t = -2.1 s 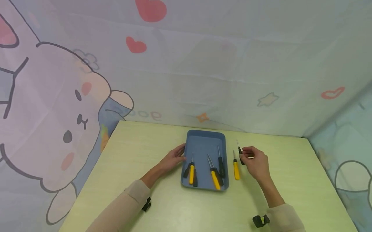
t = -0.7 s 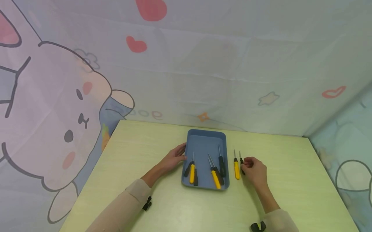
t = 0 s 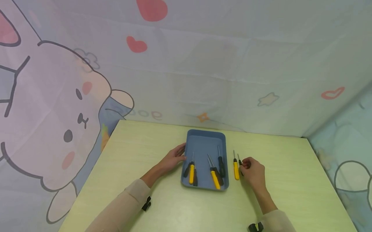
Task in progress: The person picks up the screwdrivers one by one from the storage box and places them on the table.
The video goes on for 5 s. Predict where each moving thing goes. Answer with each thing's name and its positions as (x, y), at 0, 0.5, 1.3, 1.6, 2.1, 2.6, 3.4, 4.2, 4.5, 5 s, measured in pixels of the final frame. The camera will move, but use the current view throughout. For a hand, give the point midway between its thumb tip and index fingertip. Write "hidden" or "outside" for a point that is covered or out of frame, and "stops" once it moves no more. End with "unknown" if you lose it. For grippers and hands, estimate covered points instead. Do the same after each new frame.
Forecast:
right hand: (237, 162) (238, 163) (238, 162) (239, 158) (236, 154) (231, 151) (221, 147) (209, 153) (205, 154) (201, 158)

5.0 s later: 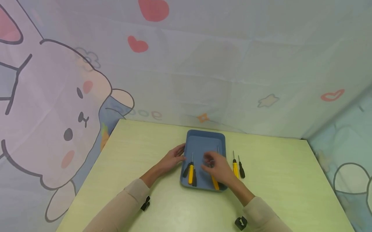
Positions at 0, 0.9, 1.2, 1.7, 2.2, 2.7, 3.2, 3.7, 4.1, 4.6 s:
small black screwdriver: (195, 177) (195, 177) (195, 177) (195, 177) (196, 177) (196, 177) (197, 176) (198, 174) (200, 171) (203, 168)
right hand: (201, 158) (194, 165) (194, 167) (193, 170) (193, 171) (193, 171) (193, 169) (194, 166) (197, 164) (200, 161)

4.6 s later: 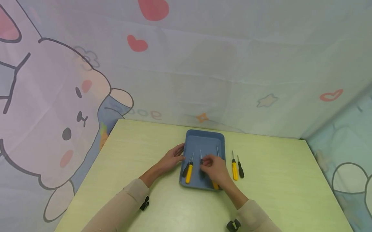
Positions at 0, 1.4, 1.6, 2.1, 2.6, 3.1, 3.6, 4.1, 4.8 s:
small black screwdriver: (202, 168) (210, 165) (212, 164) (219, 161) (227, 162) (234, 161) (239, 160) (242, 162) (244, 163)
right hand: (199, 161) (207, 158) (209, 158) (216, 154) (223, 156) (230, 155) (235, 155) (237, 156) (240, 157)

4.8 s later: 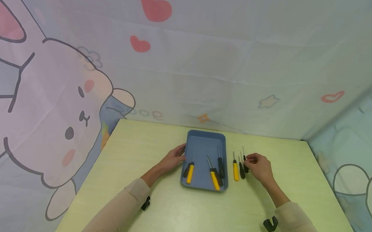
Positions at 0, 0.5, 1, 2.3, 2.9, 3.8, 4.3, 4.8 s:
right hand: (241, 158) (242, 160) (243, 162) (243, 165) (242, 164) (235, 154) (227, 153) (218, 152)

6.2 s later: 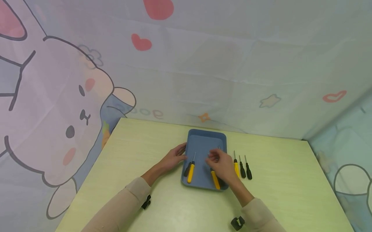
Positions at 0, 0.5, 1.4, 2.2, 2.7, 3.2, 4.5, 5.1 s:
yellow-handled screwdriver: (191, 170) (191, 170) (191, 170) (191, 170) (194, 170) (194, 169) (202, 163) (206, 163)
right hand: (205, 154) (201, 154) (195, 159) (191, 162) (191, 163) (192, 162) (200, 156) (203, 156)

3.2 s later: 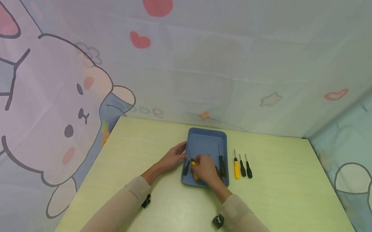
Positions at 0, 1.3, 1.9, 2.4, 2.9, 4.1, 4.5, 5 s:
yellow-handled screwdriver: (194, 168) (202, 162) (206, 162) (210, 160) (218, 154) (224, 152) (226, 152) (229, 151)
right hand: (192, 161) (200, 155) (203, 155) (206, 154) (214, 149) (220, 147) (222, 146) (225, 146)

